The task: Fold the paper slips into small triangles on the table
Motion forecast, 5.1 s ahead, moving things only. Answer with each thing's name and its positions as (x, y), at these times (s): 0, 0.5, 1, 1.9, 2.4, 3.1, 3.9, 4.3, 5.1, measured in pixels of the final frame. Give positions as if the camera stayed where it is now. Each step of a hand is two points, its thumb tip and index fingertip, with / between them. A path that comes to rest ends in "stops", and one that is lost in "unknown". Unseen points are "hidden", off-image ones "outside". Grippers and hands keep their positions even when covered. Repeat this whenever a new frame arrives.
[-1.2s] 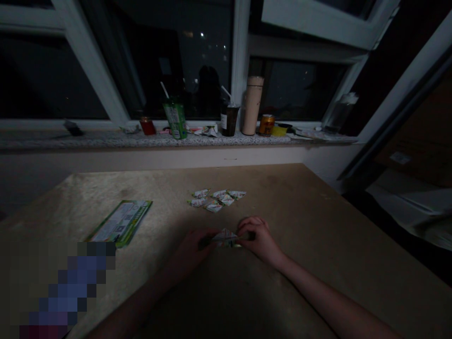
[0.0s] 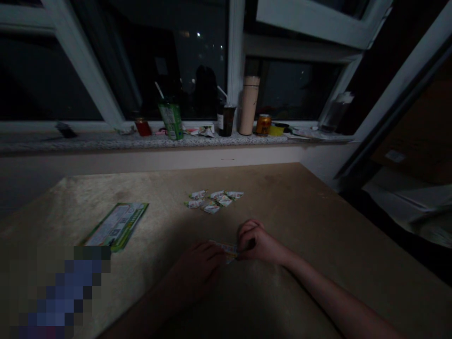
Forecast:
white and green printed paper slip: (228, 251) (226, 250) (223, 249) (224, 248) (224, 248) (224, 247) (212, 264) stops
left hand: (218, 266)/(230, 261) (221, 270)/(237, 264) (230, 291)/(243, 263) (239, 314)/(242, 259) (241, 320)/(242, 259) (239, 314)/(242, 258) (199, 268)/(215, 266) (194, 271)/(214, 266) (209, 270)/(213, 262)
right hand: (237, 261)/(239, 255) (235, 254)/(240, 255) (237, 252)/(239, 251) (242, 248)/(239, 245) (246, 249)/(240, 246) (240, 249)/(238, 244) (216, 272)/(215, 264) (218, 270)/(211, 262) (219, 269)/(214, 264)

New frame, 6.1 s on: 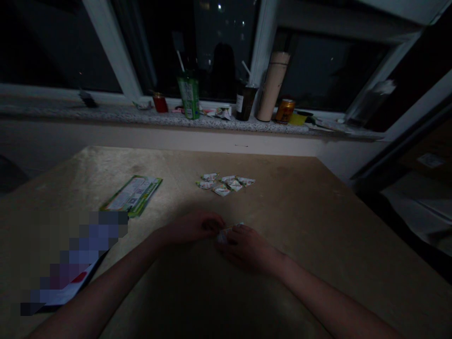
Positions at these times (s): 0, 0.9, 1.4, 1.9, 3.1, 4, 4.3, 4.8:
white and green printed paper slip: (222, 236) (224, 234) (223, 233) (221, 234) (223, 234) (231, 236) stops
left hand: (219, 236)/(227, 231) (219, 241)/(228, 229) (217, 235)/(226, 225) (215, 238)/(226, 227) (213, 238)/(229, 232) (223, 236)/(227, 227) (232, 242)/(228, 226) (233, 242)/(229, 232)
right hand: (225, 255)/(218, 250) (222, 250)/(217, 244) (222, 249)/(217, 246) (222, 248)/(217, 245) (224, 253)/(219, 248) (246, 231)/(238, 225) (244, 231)/(239, 227) (244, 237)/(235, 234)

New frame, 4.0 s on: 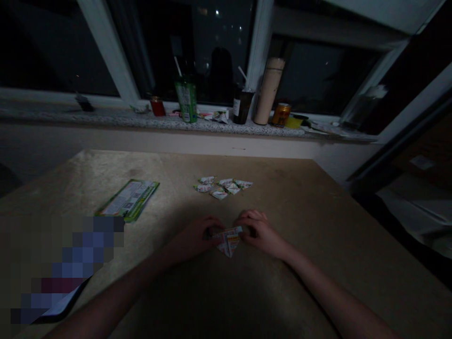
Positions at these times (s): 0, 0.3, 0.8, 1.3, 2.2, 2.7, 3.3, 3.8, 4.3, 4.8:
white and green printed paper slip: (229, 240) (229, 239) (229, 241) (226, 251) (231, 240) (226, 243) (225, 245) (225, 247) (222, 236) (222, 232)
left hand: (221, 240)/(225, 231) (230, 246)/(225, 229) (231, 246)/(226, 236) (213, 255)/(229, 240) (218, 250)/(230, 245) (225, 263)/(232, 248) (226, 270)/(233, 249) (228, 275)/(234, 254) (219, 259)/(229, 242) (216, 253)/(228, 238)
right hand: (244, 234)/(235, 228) (242, 234)/(236, 230) (241, 241)/(232, 238) (241, 244)/(231, 241) (238, 242)/(235, 244) (236, 249)/(232, 247) (239, 261)/(231, 249) (244, 266)/(233, 254) (236, 262)/(229, 242) (236, 265)/(229, 238)

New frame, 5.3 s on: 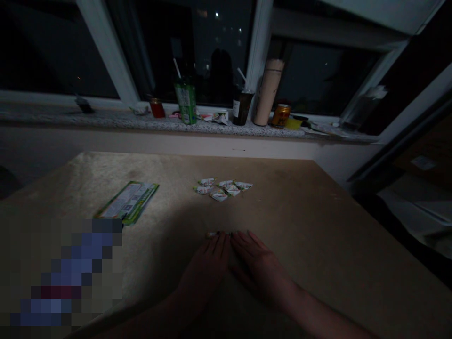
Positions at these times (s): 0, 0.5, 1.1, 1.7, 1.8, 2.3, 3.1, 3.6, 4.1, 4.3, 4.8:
white and green printed paper slip: (222, 235) (223, 238) (225, 243) (225, 244) (225, 244) (226, 243) (224, 240) (225, 240) (229, 240) stops
left hand: (214, 257)/(227, 240) (215, 256)/(223, 239) (216, 257)/(220, 242) (220, 266)/(225, 240) (219, 266)/(225, 239) (219, 265)/(224, 239) (219, 264)/(214, 236) (214, 260)/(211, 234) (224, 266)/(228, 233) (228, 276)/(231, 240) (222, 250)/(229, 241)
right hand: (236, 268)/(228, 241) (235, 268)/(228, 241) (236, 265)/(228, 242) (227, 270)/(225, 235) (225, 271)/(224, 235) (239, 256)/(232, 236) (239, 247)/(233, 235) (240, 248)/(238, 234) (240, 248)/(238, 236) (242, 247)/(237, 236) (239, 246)/(235, 239)

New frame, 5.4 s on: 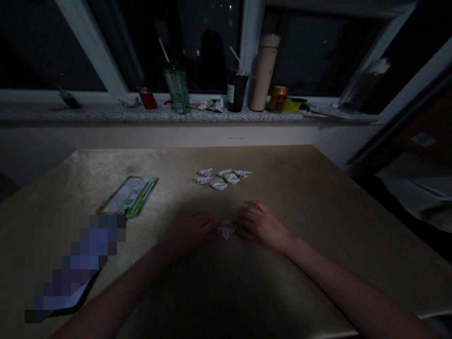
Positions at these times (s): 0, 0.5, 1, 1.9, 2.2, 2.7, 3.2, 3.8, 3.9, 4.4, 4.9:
white and green printed paper slip: (227, 228) (228, 218) (233, 216) (230, 217) (227, 215) stops
left hand: (219, 232)/(222, 223) (213, 221)/(220, 213) (220, 226)/(231, 207) (241, 264)/(239, 223) (240, 262)/(237, 222) (243, 264)/(240, 223) stops
right hand: (236, 233)/(238, 227) (239, 223)/(239, 225) (241, 220)/(241, 218) (243, 222)/(243, 222) (245, 231)/(237, 223) (249, 229)/(238, 223) (240, 237)/(233, 218) (241, 233)/(233, 218) (243, 232)/(236, 220) (245, 231)/(239, 227) (238, 231)/(230, 226)

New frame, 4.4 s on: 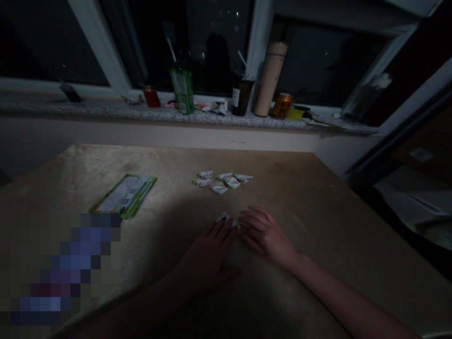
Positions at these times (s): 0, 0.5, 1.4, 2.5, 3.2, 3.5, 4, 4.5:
white and green printed paper slip: (227, 219) (225, 220) (221, 222) (216, 225) (216, 223) (215, 223) (215, 224) (224, 224)
left hand: (240, 273)/(239, 230) (236, 259)/(237, 229) (208, 229)/(208, 226) (205, 247)/(211, 232) (203, 250)/(210, 229) (211, 249)/(209, 235) stops
right hand: (243, 238)/(237, 233) (236, 238)/(229, 231) (222, 241)/(215, 233) (218, 246)/(210, 226) (212, 252)/(210, 227) (211, 253)/(210, 228) (211, 254)/(209, 227) (230, 236)/(228, 220)

